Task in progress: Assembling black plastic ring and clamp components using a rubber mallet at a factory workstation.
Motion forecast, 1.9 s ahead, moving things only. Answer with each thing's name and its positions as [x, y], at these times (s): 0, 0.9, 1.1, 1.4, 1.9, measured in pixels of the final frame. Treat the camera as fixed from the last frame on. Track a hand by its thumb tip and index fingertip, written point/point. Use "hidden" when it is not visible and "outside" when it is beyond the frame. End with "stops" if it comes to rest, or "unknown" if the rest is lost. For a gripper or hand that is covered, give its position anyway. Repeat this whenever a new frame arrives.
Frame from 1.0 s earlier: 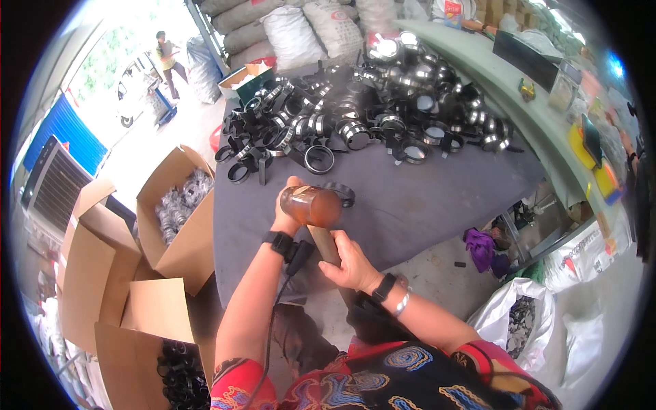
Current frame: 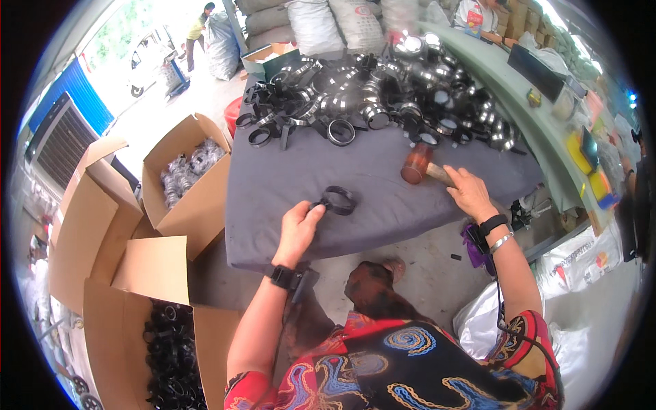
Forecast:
black plastic ring with handle: [334, 201] [362, 176] stops
metal-banded black ring with handle: [340, 132] [340, 132] [362, 113] [318, 105] [266, 245]
left hand: [318, 207]/[312, 216] [329, 131]/[329, 130] [332, 129]/[334, 118] [289, 136]/[281, 130] [252, 263]/[250, 261]
right hand: [450, 192]/[446, 168] [437, 188]/[447, 173] unknown

